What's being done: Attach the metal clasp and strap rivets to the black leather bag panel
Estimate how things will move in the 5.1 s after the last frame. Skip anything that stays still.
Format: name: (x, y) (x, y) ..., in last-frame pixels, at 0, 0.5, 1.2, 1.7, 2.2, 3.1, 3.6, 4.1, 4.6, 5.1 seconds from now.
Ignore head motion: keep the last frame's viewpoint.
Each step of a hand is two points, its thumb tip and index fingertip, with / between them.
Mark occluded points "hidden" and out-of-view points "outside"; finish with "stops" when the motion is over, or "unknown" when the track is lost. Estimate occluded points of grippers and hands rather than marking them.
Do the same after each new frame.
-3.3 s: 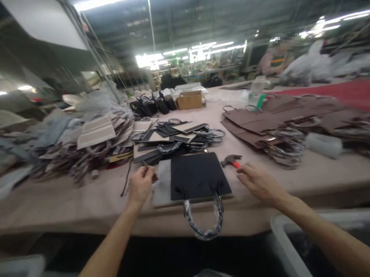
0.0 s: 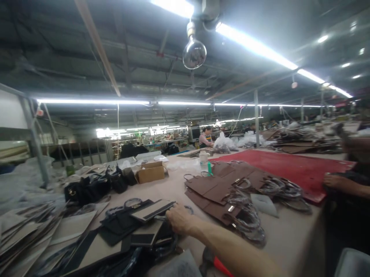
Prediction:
black bag panel with metal clasp: (165, 235) (164, 264) outside outside outside stops

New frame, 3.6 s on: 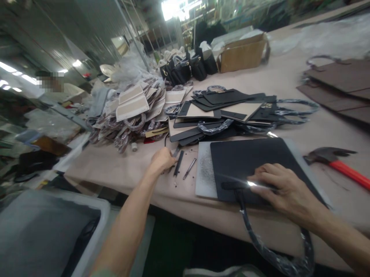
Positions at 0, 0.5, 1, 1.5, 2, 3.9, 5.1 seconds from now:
red and black claw hammer: (344, 168) (344, 168) (344, 168) (344, 168) (344, 168) outside outside
two-pronged punch with white tape: (173, 156) (174, 164) (202, 172) (206, 175) (212, 171) (223, 174) (226, 179)
left hand: (176, 160)/(172, 162) (183, 168)/(180, 164) (215, 176)/(214, 172) (219, 181)/(219, 175) (223, 179)/(225, 175) (230, 184)/(233, 180) (230, 185)/(234, 184)
right hand: (251, 183)/(247, 183) (251, 186)/(248, 185) (253, 184)/(249, 183) (253, 183)/(248, 181) (253, 185)/(249, 183) outside outside

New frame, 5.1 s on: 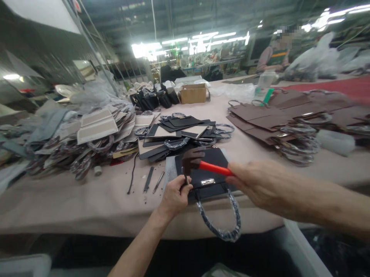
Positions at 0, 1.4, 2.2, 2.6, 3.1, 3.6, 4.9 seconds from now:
red and black claw hammer: (231, 174) (273, 175) stops
two-pronged punch with white tape: (186, 180) (180, 167) (215, 160) (214, 160) (214, 159) (218, 161) (229, 167)
left hand: (189, 184)/(191, 182) (187, 179)/(188, 176) (217, 174)/(220, 171) (216, 174)/(218, 172) (216, 173)/(219, 171) (219, 174)/(223, 172) (225, 178)/(228, 178)
right hand: (230, 172)/(243, 179) (239, 187)/(238, 183) (233, 183)/(225, 177) (234, 182)/(224, 178) (222, 177)/(227, 174) (230, 168)/(230, 167) (265, 175)/(265, 172)

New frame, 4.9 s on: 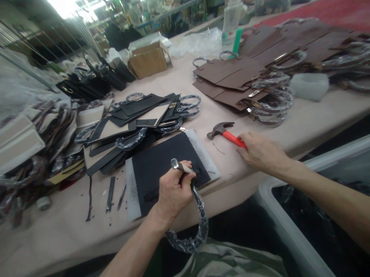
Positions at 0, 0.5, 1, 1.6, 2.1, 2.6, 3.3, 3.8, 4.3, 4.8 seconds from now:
red and black claw hammer: (246, 146) (250, 163) (256, 147) (245, 163) (261, 125) (242, 145) stops
two-pronged punch with white tape: (182, 167) (187, 164) (189, 162) (192, 166) (192, 162) (189, 161) (89, 197) (90, 203) stops
left hand: (189, 171)/(192, 171) (191, 171)/(194, 169) (192, 172)/(195, 171) (192, 172)/(195, 172) (194, 171)/(193, 173) (191, 167)/(193, 167) (93, 200)/(92, 203) (151, 196)/(159, 197) (143, 209)/(153, 207) (134, 203)/(142, 196)
right hand: (238, 147)/(239, 143) (234, 152)/(237, 158) (246, 155)/(268, 168) (256, 164)/(281, 181) (244, 130)/(263, 146) (199, 171)/(192, 167) (195, 172)/(189, 176) (201, 173)/(192, 181) (195, 179)/(186, 183) (180, 186)/(179, 181)

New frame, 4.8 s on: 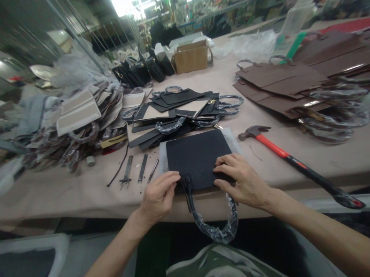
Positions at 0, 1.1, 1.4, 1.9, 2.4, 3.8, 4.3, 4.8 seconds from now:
red and black claw hammer: (286, 156) (286, 156) (286, 156) (286, 156) (286, 156) (290, 161) (261, 173) (276, 159)
flat dark metal punch: (143, 168) (144, 158) (176, 155) (186, 162) (190, 164) (194, 166) stops
left hand: (171, 180)/(179, 177) (153, 162)/(148, 164) (182, 159)/(177, 155) (193, 166)/(192, 163) (195, 170)/(197, 166) (200, 172)/(201, 170) stops
right hand: (216, 178)/(215, 173) (214, 173)/(213, 171) (214, 174)/(212, 171) (214, 173)/(212, 171) (215, 174)/(212, 172) (279, 161)/(285, 164) (258, 176)/(276, 186) unknown

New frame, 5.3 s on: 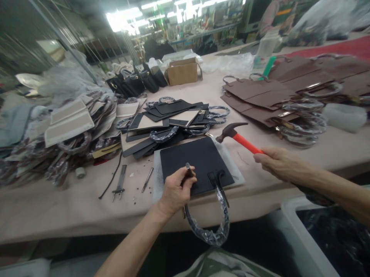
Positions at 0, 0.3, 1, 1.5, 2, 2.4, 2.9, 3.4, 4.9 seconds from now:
red and black claw hammer: (263, 156) (257, 159) (257, 159) (257, 159) (257, 159) (257, 159) (257, 159) (257, 159) (257, 166)
flat dark metal punch: (188, 171) (188, 175) (182, 174) (187, 172) (193, 171) (190, 165) (186, 168) (190, 169) (196, 168)
right hand: (252, 154)/(263, 165) (226, 167)/(220, 163) (210, 179)/(206, 179) (210, 180)/(206, 179) (212, 181)/(203, 179) (209, 194)/(205, 193) (210, 189)/(207, 188) (211, 189)/(207, 187) (259, 164)/(270, 174)

